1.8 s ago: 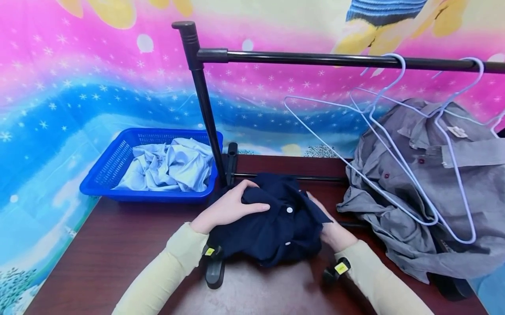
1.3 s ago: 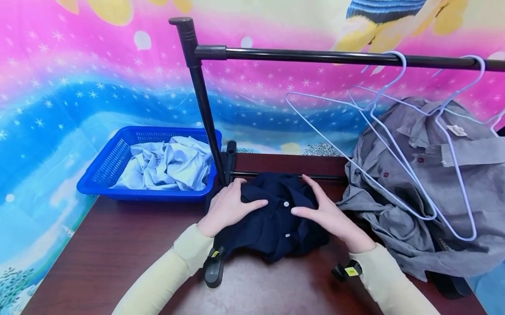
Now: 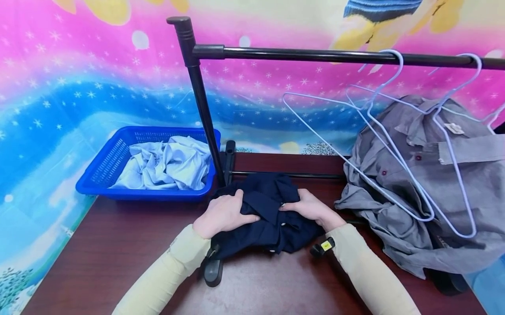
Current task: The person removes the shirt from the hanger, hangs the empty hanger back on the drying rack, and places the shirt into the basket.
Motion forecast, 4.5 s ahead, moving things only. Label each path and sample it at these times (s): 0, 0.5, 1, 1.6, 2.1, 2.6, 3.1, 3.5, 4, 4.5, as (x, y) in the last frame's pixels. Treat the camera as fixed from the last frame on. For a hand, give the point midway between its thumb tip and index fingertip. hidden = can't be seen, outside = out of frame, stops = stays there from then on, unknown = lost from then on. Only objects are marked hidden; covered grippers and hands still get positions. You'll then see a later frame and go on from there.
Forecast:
navy blue shirt: (267, 213) (265, 211) (275, 190) (295, 171) (283, 178) (268, 192) (263, 197) (258, 193) (264, 177) (253, 184)
left hand: (251, 206) (251, 199) (251, 181) (250, 189) (244, 168) (243, 168) (250, 180) (245, 174) (231, 171) (233, 171)
right hand: (282, 204) (283, 197) (303, 181) (324, 165) (314, 175) (284, 189) (271, 189) (270, 182) (285, 168) (270, 176)

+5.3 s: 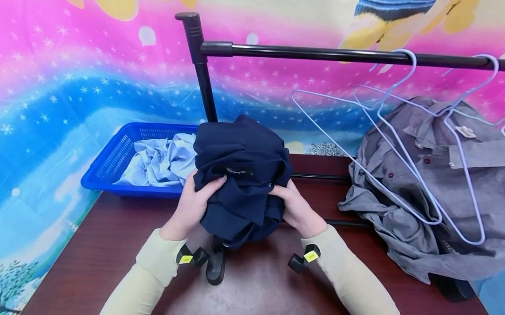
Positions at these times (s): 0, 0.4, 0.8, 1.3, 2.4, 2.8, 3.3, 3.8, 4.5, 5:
navy blue shirt: (240, 179) (226, 171) (208, 156) (167, 143) (154, 135) (158, 143) (156, 153) (159, 153) (164, 156) (167, 156)
left hand: (227, 171) (201, 157) (181, 152) (139, 143) (141, 135) (144, 136) (129, 140) (132, 130) (156, 157) (155, 163)
right hand: (264, 178) (251, 173) (234, 164) (206, 151) (182, 135) (189, 144) (185, 142) (171, 152) (173, 163) (175, 169)

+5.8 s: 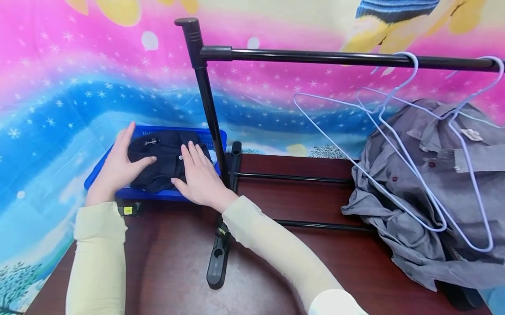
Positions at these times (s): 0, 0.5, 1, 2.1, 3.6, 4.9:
left hand: (145, 138) (135, 121) (145, 125) (199, 137) (219, 134) (218, 135)
right hand: (178, 162) (176, 174) (198, 191) (247, 178) (302, 152) (366, 133)

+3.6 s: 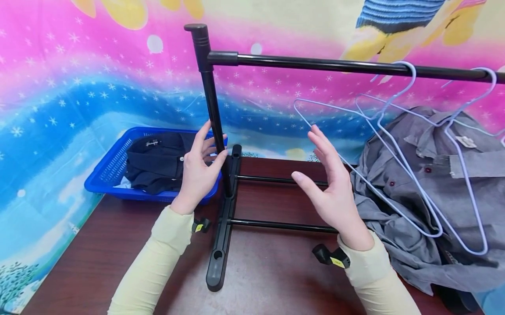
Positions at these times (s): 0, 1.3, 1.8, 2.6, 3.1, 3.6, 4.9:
right hand: (304, 154) (366, 138) (393, 137) (471, 133) (497, 143) outside unknown

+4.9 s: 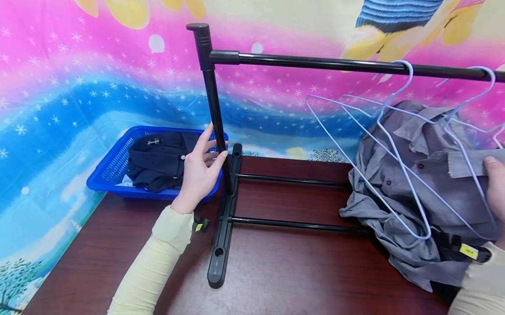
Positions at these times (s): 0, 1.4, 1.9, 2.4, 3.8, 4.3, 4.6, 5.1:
gray button-up shirt: hidden (426, 180) (424, 186) (422, 191) (365, 202) (348, 206) (323, 209) (297, 221)
mint green wire hanger: hidden (487, 124) (486, 136) (485, 149) (382, 174) (357, 177) (335, 179) (313, 186)

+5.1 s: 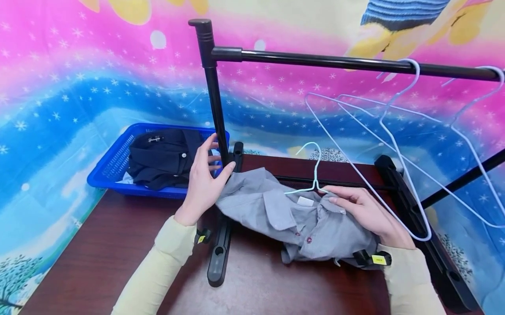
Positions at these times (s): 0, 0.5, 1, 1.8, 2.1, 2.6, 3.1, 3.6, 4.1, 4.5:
gray button-up shirt: (298, 221) (288, 230) (282, 231) (283, 229) (283, 228) (284, 227) (280, 228) stops
mint green wire hanger: (315, 186) (304, 191) (300, 185) (281, 181) (282, 179) (285, 176) (272, 179) (267, 181) (271, 185) (267, 183)
left hand: (226, 148) (247, 176) (257, 205) (243, 193) (245, 191) (247, 190) (259, 190) (265, 189) (268, 193) (264, 191)
right hand: (329, 194) (320, 198) (316, 194) (318, 196) (324, 202) (328, 199) (316, 201) (312, 203) (299, 197) (302, 200)

